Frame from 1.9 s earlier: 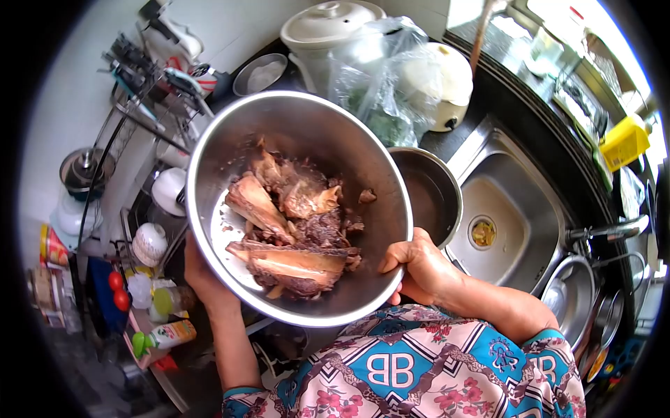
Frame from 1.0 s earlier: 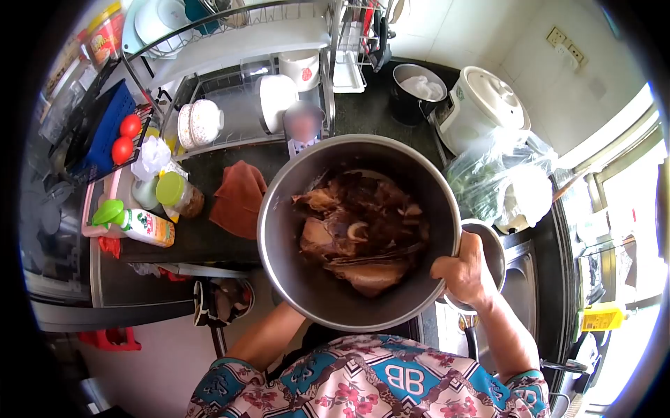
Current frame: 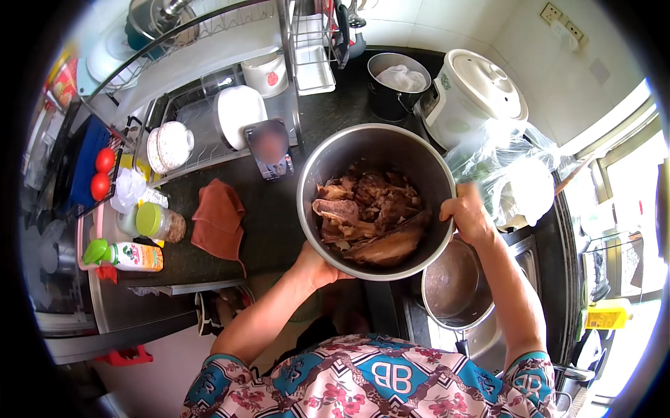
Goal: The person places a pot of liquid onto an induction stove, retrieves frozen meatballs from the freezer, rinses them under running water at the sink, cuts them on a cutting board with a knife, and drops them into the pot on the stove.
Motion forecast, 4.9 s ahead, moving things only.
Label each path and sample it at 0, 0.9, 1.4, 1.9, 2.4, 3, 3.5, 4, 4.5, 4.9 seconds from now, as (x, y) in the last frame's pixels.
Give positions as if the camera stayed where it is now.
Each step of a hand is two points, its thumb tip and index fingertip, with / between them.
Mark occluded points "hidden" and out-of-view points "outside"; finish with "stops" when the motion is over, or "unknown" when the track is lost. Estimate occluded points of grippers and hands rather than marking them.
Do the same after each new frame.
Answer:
large steel pot of cooked bones: (376, 203) (382, 167) (382, 167) (382, 167) (382, 167) (382, 167) (382, 167) (382, 167) (382, 167) hidden
steel saucepan with black handle: (456, 282) (456, 282) (460, 278) (461, 282) (447, 284) (471, 313) (473, 349) (476, 377) outside outside
left hand: (331, 220)/(359, 227) (339, 258)/(345, 270) (413, 324)/(418, 320) (469, 344)/(470, 341) (427, 361)/(429, 357) (421, 388)/(423, 377) (426, 387)/(423, 380) (439, 413)/(433, 405) outside outside
right hand: (443, 207)/(442, 210) (548, 250)/(543, 248) (471, 377)/(459, 374) (459, 395)/(448, 397) (454, 385)/(450, 382) (460, 376)/(458, 371) (495, 361)/(491, 346) (485, 386)/(486, 374) outside outside

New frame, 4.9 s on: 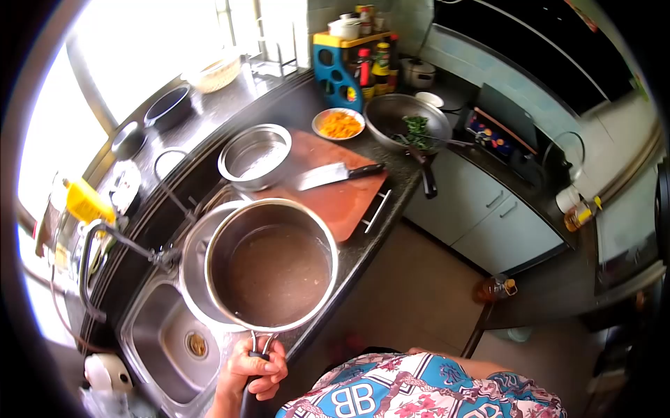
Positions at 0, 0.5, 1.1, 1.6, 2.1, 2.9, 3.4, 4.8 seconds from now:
steel saucepan with black handle: (271, 265) (444, 160) (516, 103) (517, 92) (517, 99) (512, 102) stops
left hand: (274, 367)/(281, 359) (454, 227)/(456, 222) (529, 118)/(532, 120) (523, 97)/(525, 99) (525, 102)/(525, 103) (495, 91)/(491, 96) (486, 95)/(481, 100) (541, 232)/(537, 236)
right hand: (408, 361)/(403, 354) (459, 330)/(457, 323) (521, 243)/(518, 240) (539, 190)/(538, 187) (551, 166)/(551, 161) (533, 140)/(536, 124) (526, 136)/(528, 122) (530, 303)/(530, 304)

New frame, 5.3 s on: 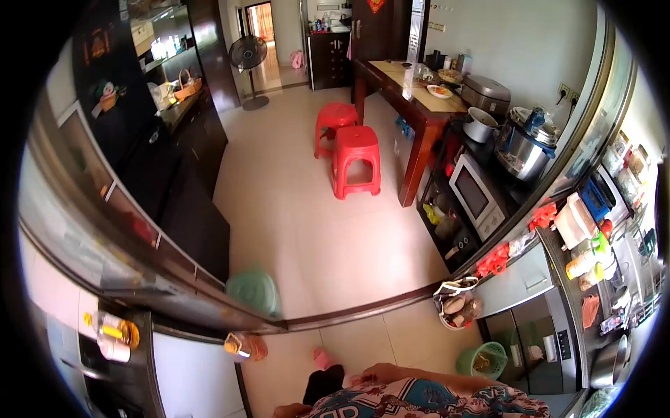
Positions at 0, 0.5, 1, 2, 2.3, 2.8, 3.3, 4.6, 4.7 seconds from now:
black freezer door with white lining: (204, 235) (204, 235) (204, 235) (196, 219) (204, 212) (232, 177) (219, 170) stops
left hand: (311, 409)/(312, 401) (307, 293)/(308, 298) (287, 246)/(287, 247) (240, 241)/(244, 249) (227, 209)/(227, 215) (231, 170)/(228, 175) (233, 217)/(230, 223) (259, 230)/(260, 235) (258, 229)/(259, 234)
right hand: (364, 387)/(361, 381) (348, 280)/(349, 281) (300, 213)/(303, 213) (162, 234)/(163, 231) (200, 201)/(200, 197) (255, 137)/(248, 129) (230, 157)/(221, 154) (176, 205)/(176, 207) (175, 206)/(175, 208)

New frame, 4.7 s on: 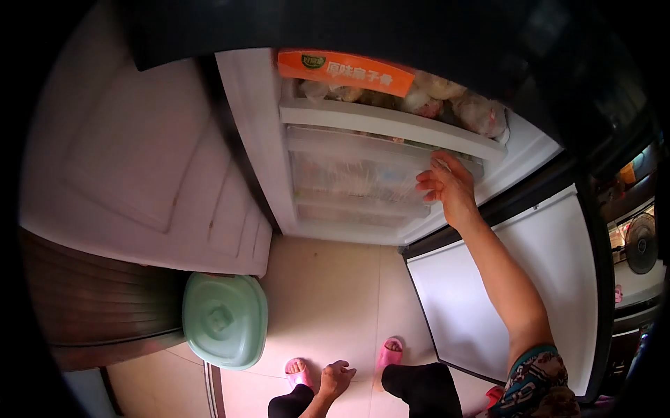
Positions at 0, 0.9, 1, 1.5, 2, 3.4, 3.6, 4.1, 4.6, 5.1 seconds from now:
large translucent freezer drawer: (372, 169) (383, 169) (383, 169) (380, 171) (389, 182) (395, 224) (384, 228) stops
left hand: (354, 371)/(347, 366) (351, 362)/(344, 356) (350, 361)/(344, 356) (350, 348)/(346, 345) (385, 125)/(391, 136) (380, 138)/(383, 141) (354, 220)/(349, 212) (396, 286)/(374, 269) (429, 209)/(427, 213) (407, 205)/(408, 208)
right hand: (435, 160)/(430, 159) (425, 155)/(416, 153) (426, 157)/(417, 156) (429, 159)/(422, 159) (430, 173)/(422, 176) (432, 247)/(427, 251) (478, 236)/(499, 213) (472, 216)/(493, 183) (483, 194)/(492, 176) (468, 221)/(482, 196)

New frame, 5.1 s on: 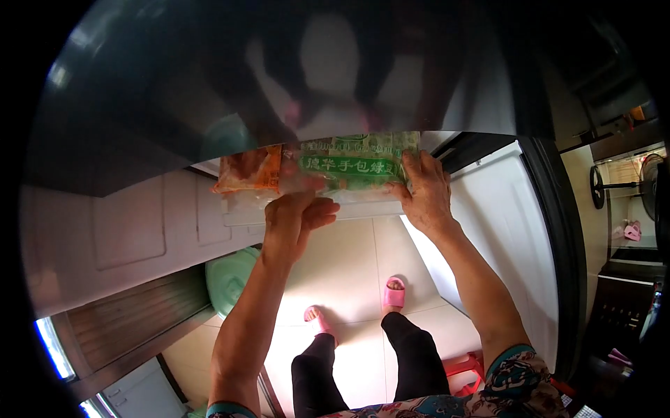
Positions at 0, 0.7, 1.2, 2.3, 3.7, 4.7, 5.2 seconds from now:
large translucent freezer drawer: (327, 199) (327, 199) (319, 197) (321, 146) (322, 135) (322, 127) (322, 127)
green-labelled frozen food bag: (354, 164) (353, 168) (353, 126) stops
small translucent freezer drawer: hidden hidden hidden hidden (326, 175) (328, 199) (331, 202)
left hand: (307, 192)/(317, 189) (297, 231)/(304, 230) (288, 219)/(300, 227) (289, 161)/(297, 171) (270, 146)/(251, 151) (282, 172)/(271, 166) (302, 211)/(279, 188)
right hand: (391, 186)/(407, 156) (371, 214)/(371, 175) (365, 217)/(365, 218) (366, 160)/(369, 160) (349, 161)/(346, 163) (355, 209)/(349, 210) (343, 208)/(347, 193)

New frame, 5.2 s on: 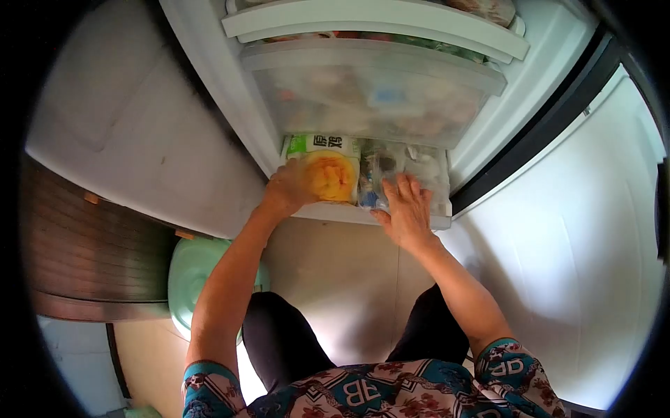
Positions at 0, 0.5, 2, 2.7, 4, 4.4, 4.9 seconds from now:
clear plastic bag of frozen food: (419, 176) (416, 171) (395, 183) (412, 178) (420, 178) stops
left hand: (319, 199)/(295, 164) (314, 200)/(292, 154) (295, 169)/(299, 167) (281, 169)/(290, 161) (349, 194)/(358, 161) (386, 223)/(387, 219) (399, 227)/(399, 212)
right hand: (381, 203)/(392, 179) (394, 188)/(403, 184) (358, 135)/(366, 136) (438, 179)/(442, 176) (443, 222)/(442, 221) (444, 209)/(447, 203) (424, 173)/(429, 165)

